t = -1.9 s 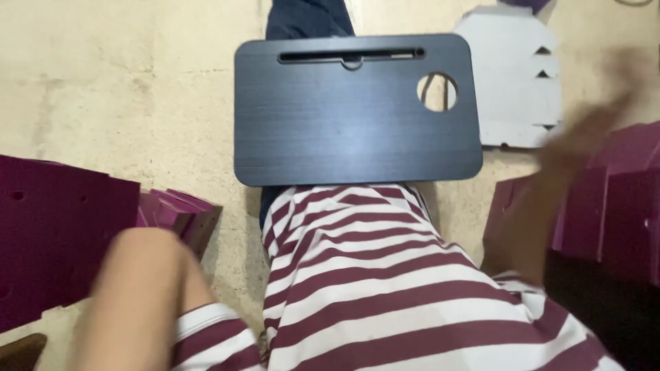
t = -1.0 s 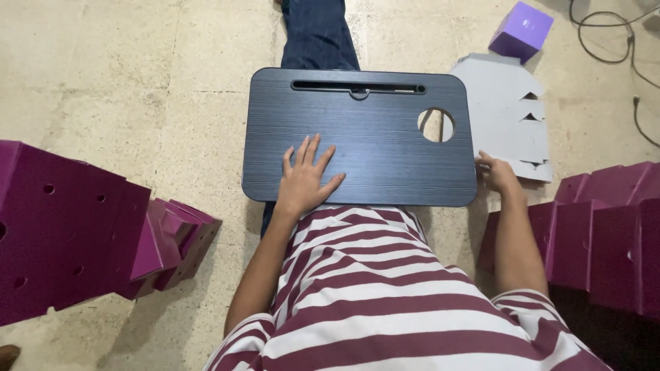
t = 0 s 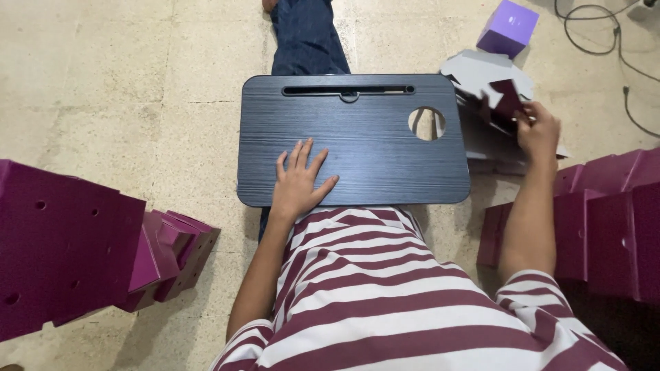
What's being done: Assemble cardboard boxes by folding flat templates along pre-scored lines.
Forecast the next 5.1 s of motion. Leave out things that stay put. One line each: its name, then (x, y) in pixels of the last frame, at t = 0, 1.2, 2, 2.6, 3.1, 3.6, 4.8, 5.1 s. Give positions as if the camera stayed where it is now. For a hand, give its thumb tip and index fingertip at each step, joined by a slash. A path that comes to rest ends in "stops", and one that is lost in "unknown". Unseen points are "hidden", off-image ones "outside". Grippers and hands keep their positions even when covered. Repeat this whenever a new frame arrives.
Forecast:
grey and magenta cardboard box template: (493, 95) (491, 113) (504, 124) (493, 122) (503, 111) (505, 68) (325, 132) (322, 133)
left hand: (337, 177)/(326, 149) (341, 174)/(329, 148) (341, 175)/(329, 148) (341, 175)/(330, 149) (341, 177)/(329, 150) (341, 176)/(327, 143) (366, 164)/(358, 137) (372, 174)/(368, 137)
right hand: (518, 113)/(519, 105) (476, 160)/(476, 159) (508, 174)/(517, 173) (493, 174)/(506, 180) (502, 160)/(521, 155) (499, 137)/(513, 121) (402, 142)/(402, 123) (381, 155)/(381, 139)

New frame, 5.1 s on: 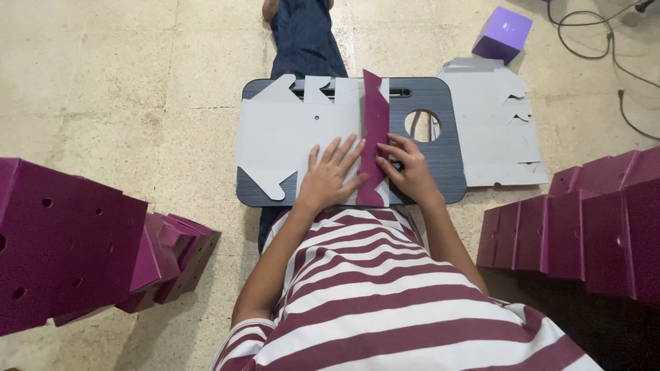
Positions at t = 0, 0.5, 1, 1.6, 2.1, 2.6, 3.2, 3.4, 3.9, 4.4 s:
grey and magenta cardboard box template: (320, 139) (311, 140) (306, 139) (305, 140) (304, 138) (303, 139) (303, 141) (307, 142) stops
left hand: (369, 179)/(365, 142) (362, 176)/(364, 152) (360, 175)/(362, 152) (361, 175)/(362, 152) (361, 176)/(362, 154) (359, 176)/(361, 152) (359, 177)/(361, 152) (359, 182)/(364, 157) (361, 182)/(363, 159) (365, 183)/(367, 155)
right hand: (378, 160)/(378, 144) (377, 162)/(372, 153) (379, 164)/(383, 165) (376, 151)/(382, 151) (374, 145)/(380, 144) (370, 123)/(375, 125) (366, 101)/(371, 107) (373, 95)/(378, 102) (383, 116)/(383, 112) (411, 139)/(402, 139)

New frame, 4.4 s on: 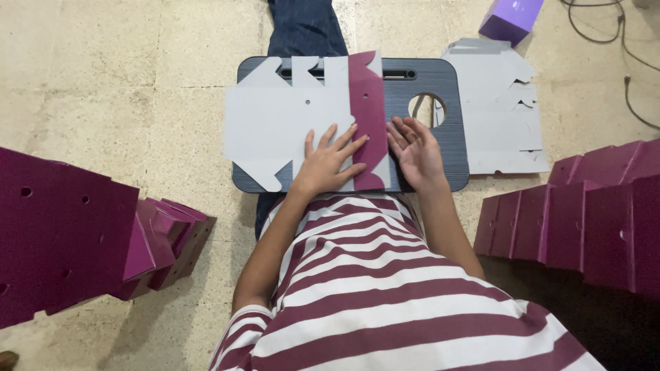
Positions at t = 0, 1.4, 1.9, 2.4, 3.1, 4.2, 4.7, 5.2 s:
left hand: (366, 167)/(368, 137) (297, 148)/(299, 130) (345, 141)/(334, 114) (351, 136)/(339, 114) (352, 138)/(351, 116) stops
right hand: (414, 121)/(405, 121) (337, 171)/(337, 153) (342, 163)/(343, 151) (347, 165)/(348, 162) (352, 155)/(354, 153) (351, 151)/(354, 151) (339, 177)/(344, 177) (357, 135)/(362, 137)

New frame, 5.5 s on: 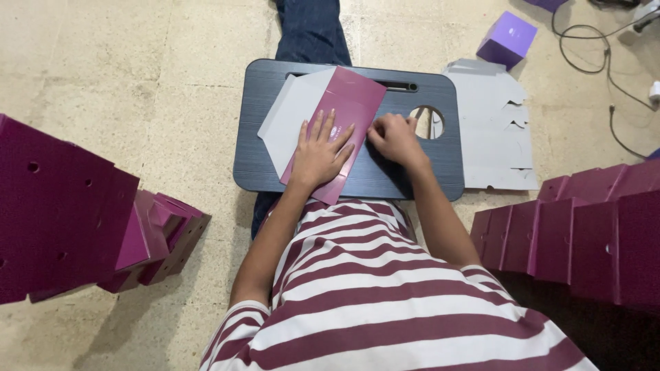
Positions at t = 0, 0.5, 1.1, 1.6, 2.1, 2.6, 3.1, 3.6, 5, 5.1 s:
left hand: (354, 147)/(354, 126) (352, 146)/(355, 126) (351, 146)/(354, 126) (350, 144)/(356, 126) (349, 144)/(354, 125) (353, 147)/(352, 126) (352, 138)/(351, 125) (345, 115)/(354, 95) (284, 140)/(257, 114) (290, 144)/(261, 113)
right hand: (368, 132)/(372, 136) (349, 170)/(354, 170) (366, 138)/(371, 140) (346, 180)/(349, 179) (362, 131)/(364, 133) (368, 112)/(374, 115) (371, 112)/(375, 115) (370, 107)/(371, 110) (402, 90)/(398, 81) (401, 90)/(397, 82)

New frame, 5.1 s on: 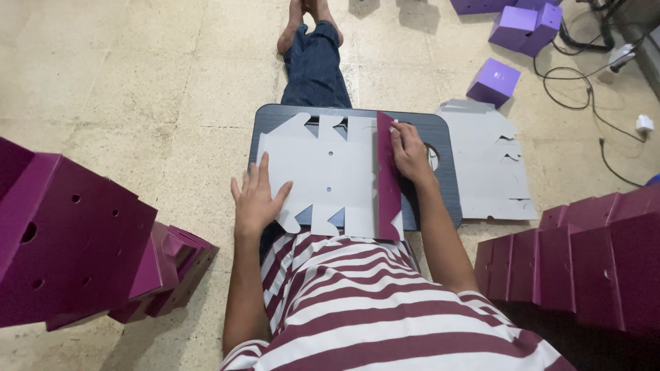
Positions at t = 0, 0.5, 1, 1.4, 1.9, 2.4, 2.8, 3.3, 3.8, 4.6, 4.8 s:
grey and magenta cardboard box template: (332, 175) (355, 174) (365, 175) (369, 169) (365, 163) (362, 165) (364, 167) (367, 165) stops
left hand: (292, 181)/(266, 154) (336, 177)/(341, 160) (356, 200)/(363, 183) (362, 195)/(363, 180) (346, 194)/(349, 180) (333, 207)/(331, 195) (333, 210)/(320, 212) (333, 202)/(322, 202) (329, 191)/(317, 192) (316, 150)/(305, 148) (314, 145)/(303, 143)
right hand: (394, 130)/(390, 123) (373, 151)/(383, 125) (414, 139)/(403, 117) (423, 162)/(410, 150) (338, 202)/(328, 182) (331, 212)/(326, 187) (331, 211)/(326, 192) stops

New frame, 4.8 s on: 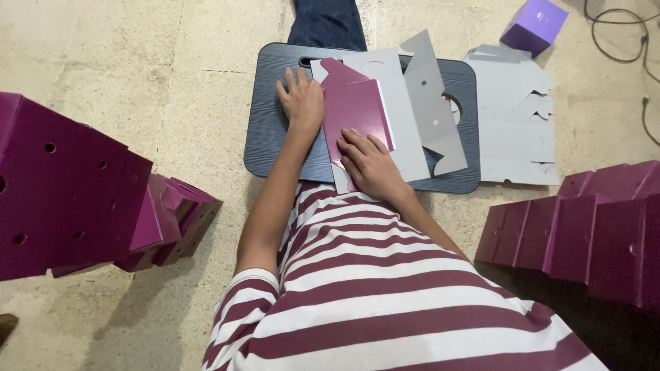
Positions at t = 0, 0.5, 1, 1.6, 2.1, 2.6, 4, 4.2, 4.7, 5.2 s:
grey and magenta cardboard box template: (384, 117) (385, 118) (383, 117) (380, 117) (382, 117) (385, 116) (376, 112) (371, 109) (342, 105) (325, 102)
left hand: (323, 91)/(311, 89) (314, 82)/(312, 81) (319, 74)/(308, 72) (351, 136)/(331, 110) (360, 156)/(342, 109) (360, 183)/(351, 110) (351, 137)/(328, 112) (332, 125)/(320, 105) (270, 96)/(282, 91) (226, 100)/(258, 85)
right hand: (340, 159)/(335, 142) (343, 159)/(337, 140) (341, 161)/(337, 139) (377, 132)/(370, 129) (414, 128)/(402, 129) (420, 127)/(413, 122) (397, 131)/(387, 127) (398, 144)/(390, 140) (430, 131)/(431, 123) (395, 157)/(384, 139)

